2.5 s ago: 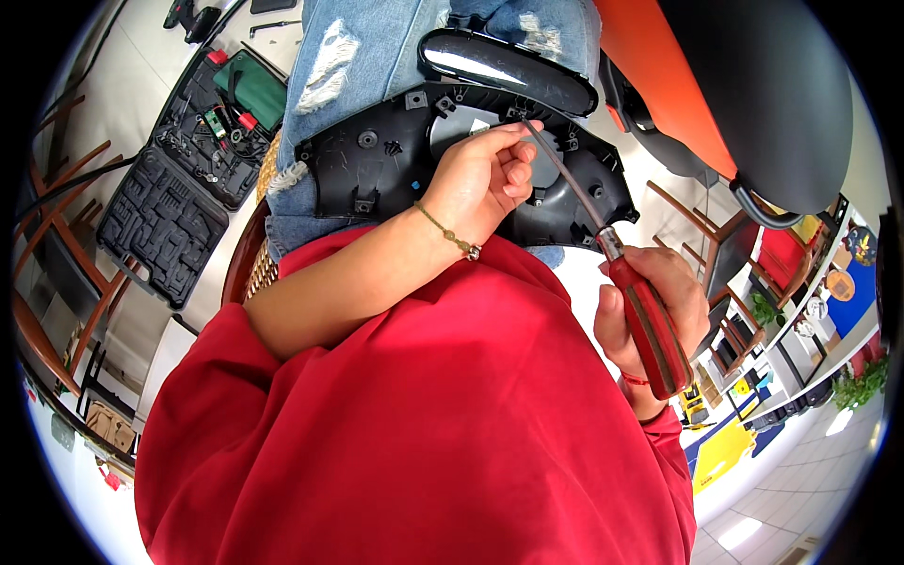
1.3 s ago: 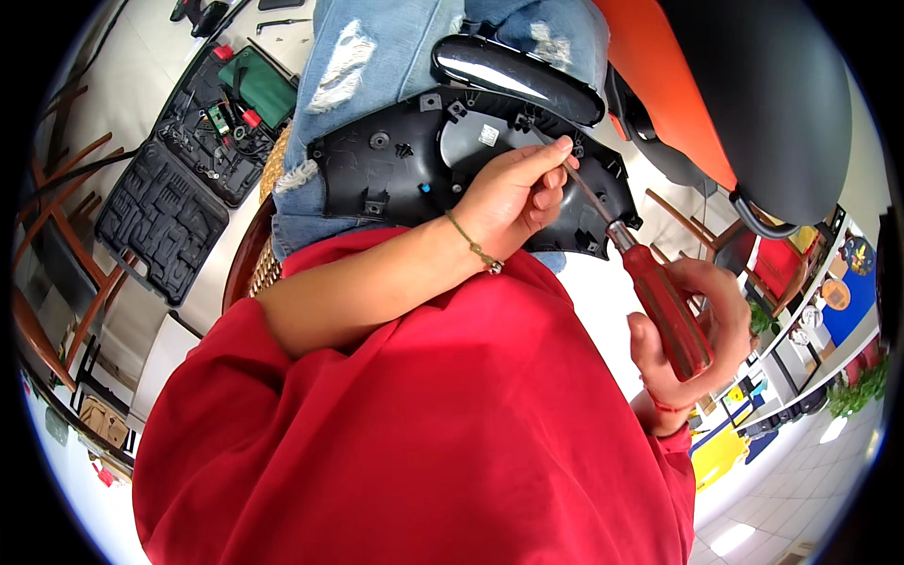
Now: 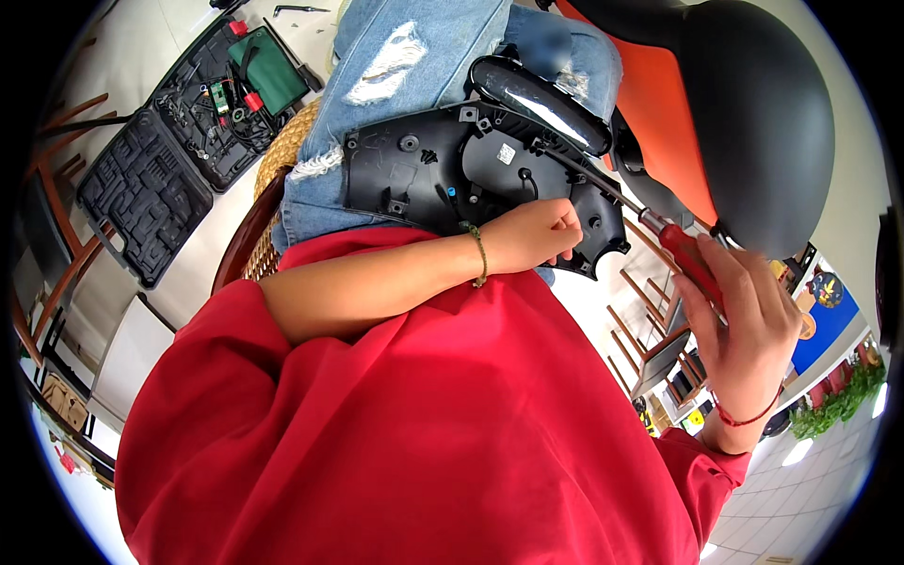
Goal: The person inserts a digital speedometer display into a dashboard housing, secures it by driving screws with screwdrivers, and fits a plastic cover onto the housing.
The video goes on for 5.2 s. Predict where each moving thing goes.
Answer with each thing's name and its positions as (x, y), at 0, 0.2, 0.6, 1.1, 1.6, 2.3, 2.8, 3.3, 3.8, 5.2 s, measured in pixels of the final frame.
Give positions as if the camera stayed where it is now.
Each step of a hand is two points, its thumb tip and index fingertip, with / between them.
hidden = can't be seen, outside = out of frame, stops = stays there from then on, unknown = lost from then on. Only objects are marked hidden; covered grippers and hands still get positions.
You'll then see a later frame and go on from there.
red-handled screwdriver: (655, 223) (658, 225) (661, 222) (659, 230) (654, 249) (648, 233) (659, 230) (652, 240) (645, 245) (639, 255)
left hand: (582, 232)/(573, 238) (572, 238)/(564, 242) (566, 240)/(560, 245) (566, 238)/(558, 243) (565, 235)/(557, 242) (565, 233)/(557, 239) (562, 231)/(555, 237) (560, 231)/(553, 237) stops
right hand: (685, 282)/(707, 254) (679, 282)/(707, 248) (688, 274)/(716, 247) (680, 282)/(702, 260) (680, 302)/(701, 277) (674, 294)/(703, 268) (677, 293)/(710, 265) (673, 300)/(698, 277) (676, 306)/(689, 286) (667, 317)/(673, 298)

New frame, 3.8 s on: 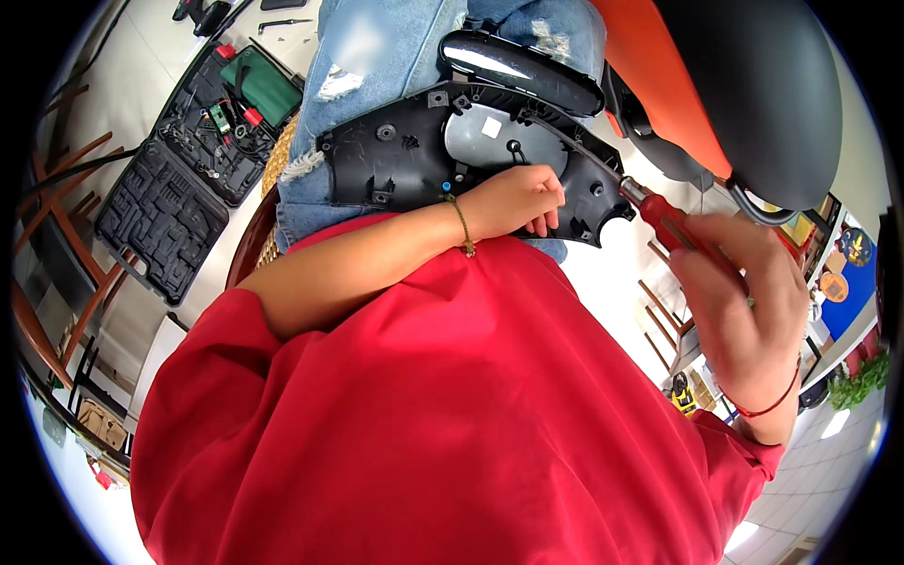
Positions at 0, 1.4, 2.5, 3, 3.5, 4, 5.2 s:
red-handled screwdriver: (640, 196) (637, 210) (647, 192) (647, 196) (656, 192) (658, 195) (662, 219)
left hand: (563, 198)/(558, 206) (561, 194)/(557, 204) (559, 193)/(559, 201) (557, 192)/(557, 199) (556, 207)/(556, 208) (414, 156)/(426, 141) (445, 163)/(453, 142)
right hand: (686, 264)/(694, 237) (680, 278)/(680, 254) (672, 270)/(699, 235) (669, 270)/(696, 235) (672, 253)/(705, 217) (663, 272)/(699, 238) (721, 323)/(727, 246)

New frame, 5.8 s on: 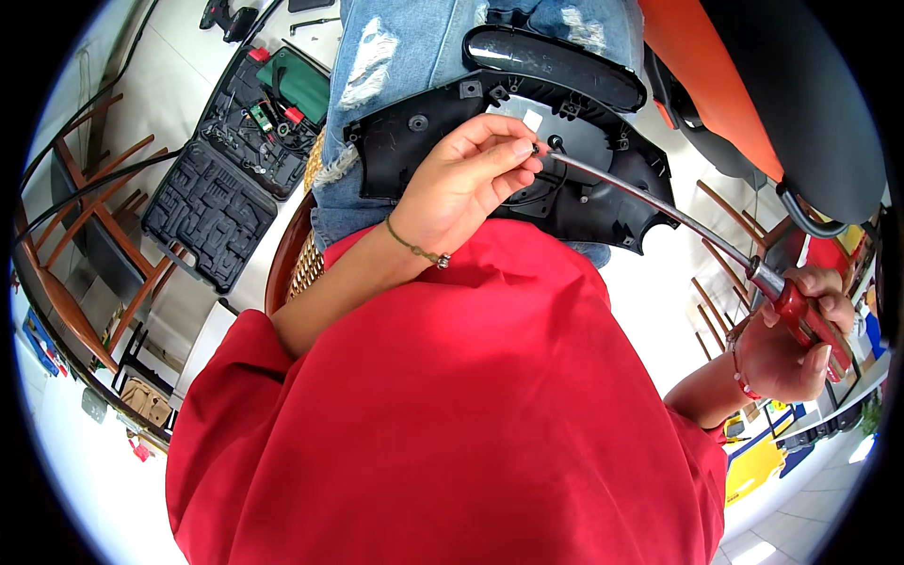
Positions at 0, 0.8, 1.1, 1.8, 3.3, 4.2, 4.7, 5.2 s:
red-handled screwdriver: (742, 263) (739, 261) (739, 265) (742, 266) (633, 224) (581, 175) (554, 172) (561, 171)
small black screw: (537, 148) (533, 158) (533, 159) (536, 163) (506, 95) hidden hidden hidden
left hand: (516, 144)/(527, 136) (512, 151)/(529, 125) (514, 154)/(530, 128) (516, 160)/(532, 129) (504, 100)/(528, 100) (530, 118)/(562, 124) (524, 107)/(563, 134) (593, 184)/(594, 186)
right hand: (820, 371)/(827, 302) (819, 365)/(824, 293) (821, 363)/(825, 291) (824, 364)/(827, 295) (641, 320)/(694, 280) (646, 297)/(718, 262) (630, 277)/(654, 234) (650, 258)/(641, 192)

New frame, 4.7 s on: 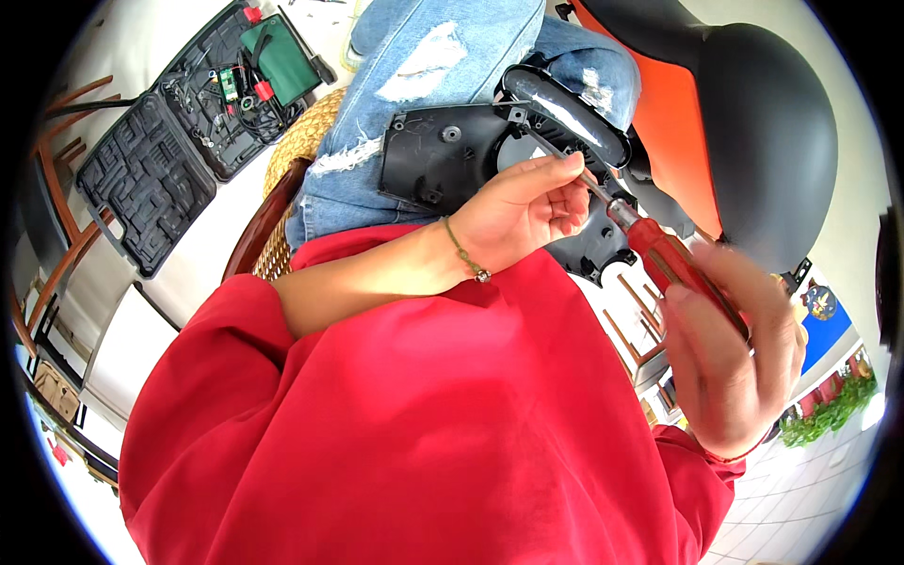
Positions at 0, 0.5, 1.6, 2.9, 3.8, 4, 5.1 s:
red-handled screwdriver: (630, 223) (634, 224) (654, 221) (628, 251) (642, 248) (638, 245) (638, 286)
left hand: (567, 153)/(590, 184) (579, 224)/(575, 226) (572, 220)/(571, 222) (549, 136)/(562, 164) (551, 140)/(555, 171) (550, 138)/(551, 170) (544, 135)/(554, 171)
right hand: (660, 301)/(705, 276) (677, 289)/(710, 255) (693, 281)/(711, 262) (653, 344)/(673, 310) (647, 339)/(711, 291) (645, 345)/(711, 304) (601, 348)/(668, 307)

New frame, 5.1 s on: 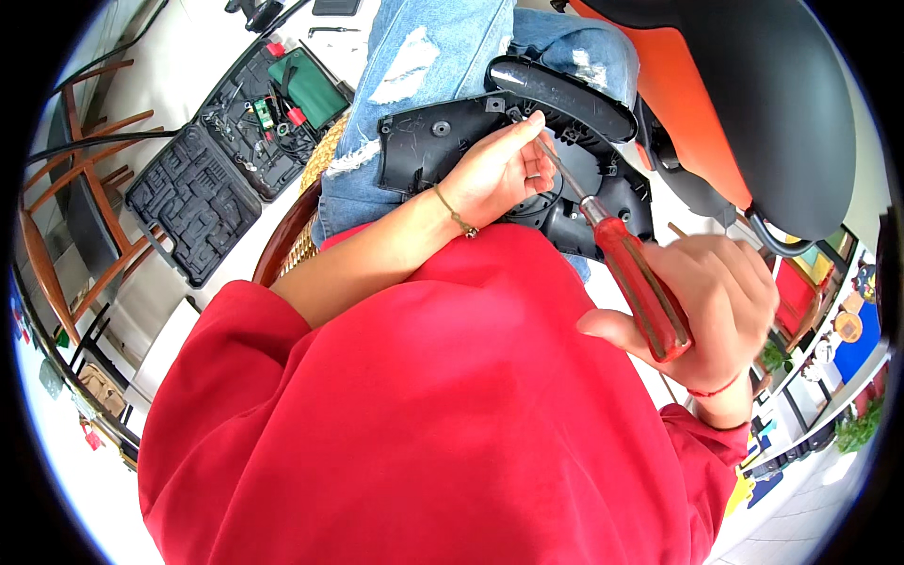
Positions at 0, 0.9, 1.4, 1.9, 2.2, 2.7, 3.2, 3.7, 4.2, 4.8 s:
red-handled screwdriver: (603, 223) (604, 227) (548, 234) (544, 222) stops
glossy black plastic cover: (564, 96) (564, 96) (564, 96) (564, 96) (564, 96) (569, 91) (578, 105) (580, 108) (729, 147) (534, 99)
small black screw: hidden hidden hidden hidden hidden hidden (484, 156) (488, 173) (498, 182) hidden
left hand: (529, 114)/(546, 148) (466, 218)/(473, 216) (450, 162)/(478, 152) (453, 171)/(468, 165) (454, 170)/(471, 163) (459, 172)/(481, 162) (475, 158)/(488, 143) (483, 164)/(491, 156) (495, 170)/(507, 173) (471, 56)/(475, 63)
right hand: (591, 312)/(656, 250) (666, 249)/(646, 226) (591, 259)/(586, 228) (587, 240)/(594, 222) (638, 126)/(646, 106) (620, 109)/(617, 95) (634, 143)/(635, 120) (633, 152)/(635, 126) (797, 161)/(805, 132) (542, 105)/(545, 99)

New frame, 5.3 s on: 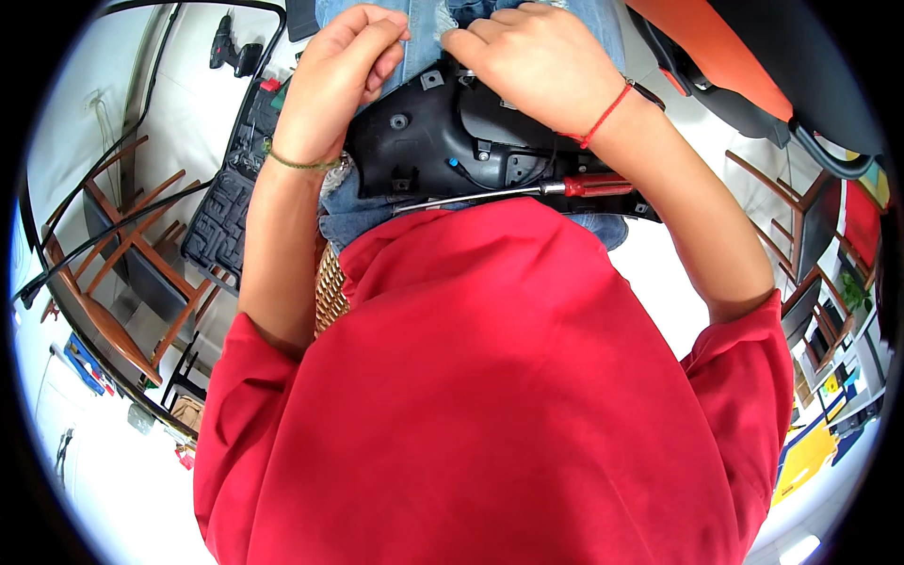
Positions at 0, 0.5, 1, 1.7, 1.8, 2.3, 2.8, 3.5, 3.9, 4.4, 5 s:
glossy black plastic cover: (463, 65) (508, 53) (518, 63) (507, 58) (507, 58) (508, 62) (529, 64) (533, 68) (538, 69) stops
left hand: (391, 22)/(403, 38) (406, 24)/(416, 36) (419, 23)/(427, 35) (410, 22)/(426, 29) (413, 22)/(428, 27) (468, 48)/(454, 52) (468, 64)/(466, 52) (460, 71)/(451, 62) (462, 72)/(452, 60) (462, 86)/(453, 63) (354, 25)/(393, 27)
right hand: (475, 64)/(484, 61) (533, 79)/(505, 32) (581, 68)/(542, 39) (567, 60)/(532, 36) (568, 61)/(532, 37) (565, 68)/(531, 41) (610, 77)/(601, 52) (618, 82)/(606, 73) (622, 108)/(613, 71) (618, 115)/(613, 71) (638, 116)/(643, 65)

